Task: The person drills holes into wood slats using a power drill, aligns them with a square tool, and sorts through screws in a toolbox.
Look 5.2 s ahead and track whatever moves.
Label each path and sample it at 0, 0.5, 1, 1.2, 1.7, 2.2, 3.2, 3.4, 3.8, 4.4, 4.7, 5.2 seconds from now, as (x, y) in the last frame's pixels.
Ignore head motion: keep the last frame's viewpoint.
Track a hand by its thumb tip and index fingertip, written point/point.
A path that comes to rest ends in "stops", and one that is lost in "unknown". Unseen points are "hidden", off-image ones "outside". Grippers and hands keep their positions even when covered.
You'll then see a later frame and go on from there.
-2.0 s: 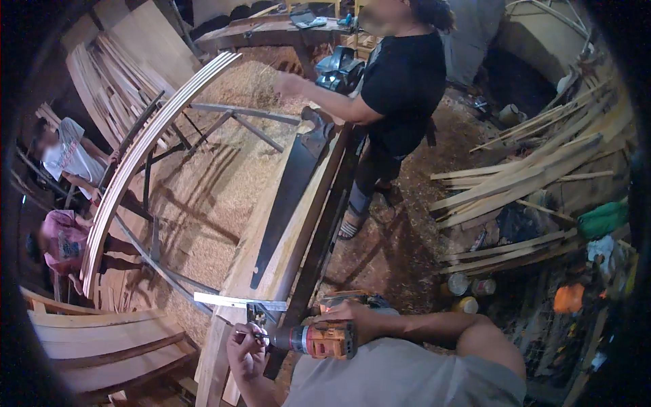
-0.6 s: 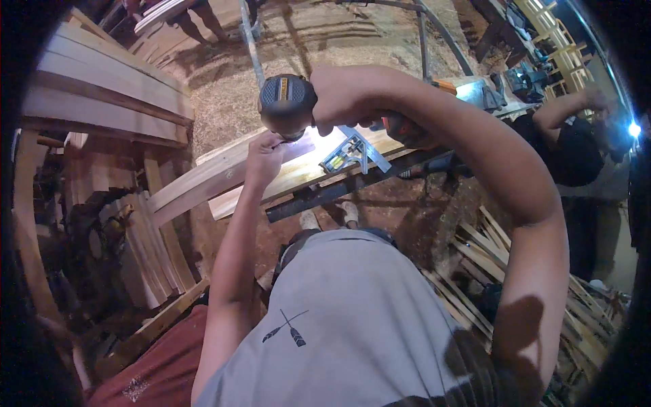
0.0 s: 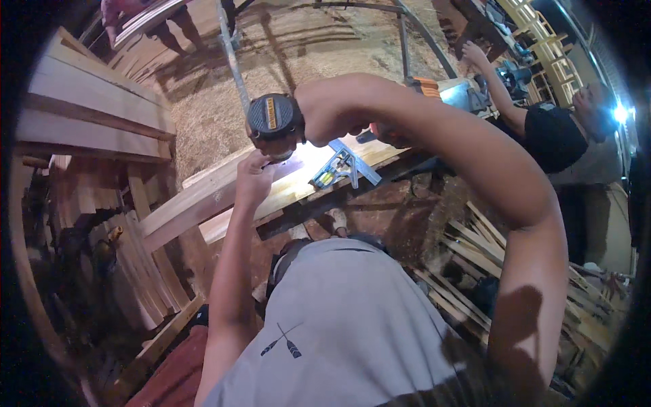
orange and black cordless drill: (276, 122) (278, 124) (280, 126) (280, 121) (277, 129) (290, 187) (351, 206) (357, 211) (350, 231) (380, 239) (341, 240) (348, 236)
small dark screw: hidden hidden hidden hidden hidden hidden hidden hidden (284, 195) (321, 175) (309, 180) (291, 186)
left hand: (269, 168)/(277, 156) (272, 170)/(279, 159) (278, 169)/(286, 156) (274, 166)/(275, 164) (273, 165)/(275, 163) (282, 164)/(286, 158) (268, 197)/(265, 191) (267, 196)/(263, 191) (294, 199)/(295, 188) (311, 160)/(320, 167) (302, 166)/(312, 181) (299, 171)/(307, 167)
right hand: (327, 136)/(321, 137) (323, 134)/(316, 136) (326, 139)/(320, 143) (317, 147)/(317, 144) (319, 152)/(322, 150) (330, 193)/(332, 181) (345, 237)/(353, 212) (347, 237)/(351, 217) (347, 250)/(354, 228) (374, 246)/(376, 227) (363, 230)/(353, 211) (355, 238)/(351, 213)

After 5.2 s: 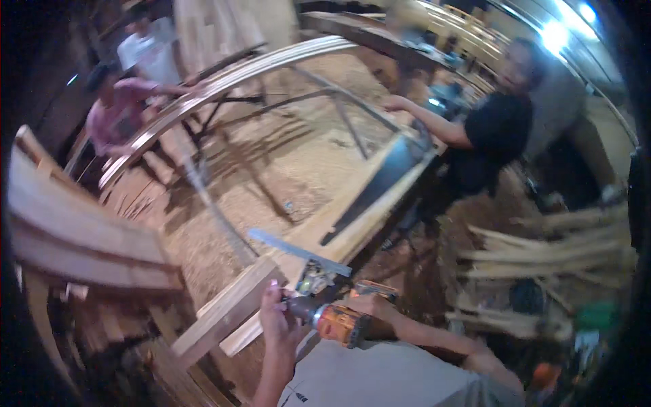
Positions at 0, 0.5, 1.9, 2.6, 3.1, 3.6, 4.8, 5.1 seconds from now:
orange and black cordless drill: (340, 324) (353, 321) (263, 258) (263, 251) (276, 247) (284, 247) (271, 255) (264, 252)
small dark screw: (280, 300) (285, 298) hidden hidden (270, 277) (274, 280) hidden hidden
left hand: (282, 287)/(287, 282) (281, 294)/(284, 293) (275, 281)/(269, 284) (277, 280)/(273, 272) (278, 280)/(275, 272) (278, 280)/(277, 270) (273, 283)/(274, 274) (273, 284)/(273, 275)
right hand: (347, 322)/(336, 305) (354, 335)/(350, 311) (294, 272)/(283, 266) (286, 261)/(266, 261) (305, 264)/(290, 247) (309, 261)/(294, 240) (297, 270)/(286, 258) (295, 270)/(291, 262)

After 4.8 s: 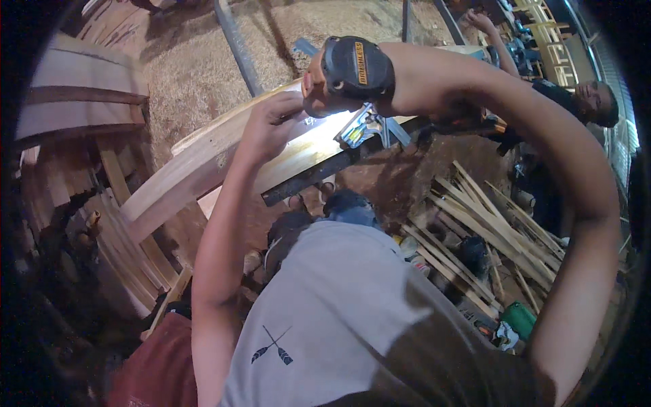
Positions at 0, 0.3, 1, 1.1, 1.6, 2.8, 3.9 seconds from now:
orange and black cordless drill: (349, 75) (343, 67) (401, 85) (396, 87) (360, 76) (352, 74) (347, 81)
right hand: (383, 111)/(367, 88) (386, 110)/(373, 96) (407, 137)/(390, 100) (405, 138)/(389, 103) (384, 125)/(376, 109) (386, 108)/(369, 81) (364, 120)/(357, 101)

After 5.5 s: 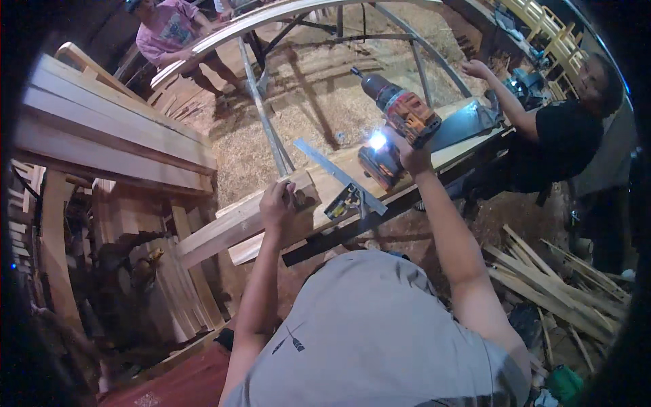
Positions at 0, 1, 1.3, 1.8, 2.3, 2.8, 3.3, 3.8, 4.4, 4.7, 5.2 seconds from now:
orange and black cordless drill: (409, 117) (426, 114) (402, 114) (402, 110) (406, 111) (410, 114) (406, 117) (400, 119) stops
small dark screw: (288, 193) hidden hidden (292, 222) hidden hidden hidden hidden hidden hidden hidden
left hand: (290, 186)/(286, 187) (371, 162)/(370, 161) (325, 192)/(322, 186) (294, 222)/(290, 218) (311, 210)/(307, 208) (316, 216)/(312, 213) (356, 229)/(350, 228) (367, 230)/(361, 229) (364, 233)/(357, 238) (364, 234)/(352, 245) (376, 242)/(364, 250)
right hand: (384, 134)/(389, 120) (359, 145)/(361, 146) (343, 144)/(345, 145) (354, 140)/(355, 139) (370, 139)/(371, 138) (387, 141)/(388, 140) (386, 144)/(387, 140) (384, 146)/(383, 139) (385, 148)/(384, 137) stops

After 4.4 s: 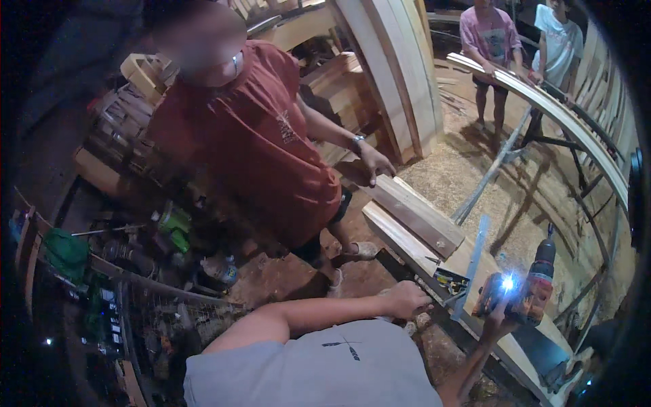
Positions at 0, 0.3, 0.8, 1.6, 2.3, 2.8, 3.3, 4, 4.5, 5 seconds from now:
orange and black cordless drill: (533, 295) (531, 295) (531, 293) (543, 301) (549, 305) (541, 304) (544, 305) (550, 288) (539, 298) (532, 290)
short wooden slat: (410, 210) (410, 210) (410, 210) (410, 210) (407, 206) (403, 205) (403, 203) (394, 214) (402, 217) (403, 214)
left hand: (428, 309)/(421, 305) (427, 309)/(414, 303) (422, 322)/(412, 315) (417, 258)/(409, 257) (392, 214)/(402, 196) (383, 191)/(402, 178) (375, 186)/(388, 178) (365, 203)/(371, 198) (374, 201)/(375, 197) (380, 202)/(380, 200)
right hand: (507, 292)/(516, 287) (504, 292)/(515, 286) (503, 292)/(513, 285) (513, 298)/(526, 294) (517, 302)/(528, 297) (513, 294)/(521, 292) (515, 295)/(528, 293) (508, 277)/(524, 295) (547, 296)/(546, 296) (542, 268)/(548, 278)

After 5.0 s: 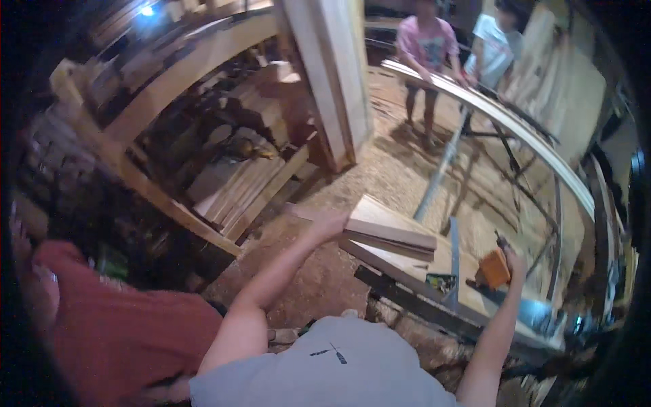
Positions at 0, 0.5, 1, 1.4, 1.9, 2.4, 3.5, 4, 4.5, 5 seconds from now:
orange and black cordless drill: (500, 265) (494, 258) (499, 281) (524, 285) (520, 302) (514, 300) stops
short wooden slat: (366, 228) (365, 230) (360, 231) (353, 223) (342, 215) (352, 224) (504, 343) (522, 402) (542, 383) (578, 346)
left hand: (343, 220)/(342, 218) (342, 221)/(339, 219) (340, 225)/(338, 224) (341, 222)/(339, 214) (327, 220)/(329, 207) (328, 221)/(328, 218) (475, 359)/(473, 358) outside/(509, 405) (550, 390)/(544, 389) (581, 347)/(578, 350)
right hand: (506, 246)/(511, 252) (494, 246)/(495, 248) (500, 273)/(503, 269) (509, 286)/(506, 296) (502, 296)/(506, 306) (436, 283)/(440, 279) (422, 390)/(421, 389) outside outside (570, 376)/(570, 375)

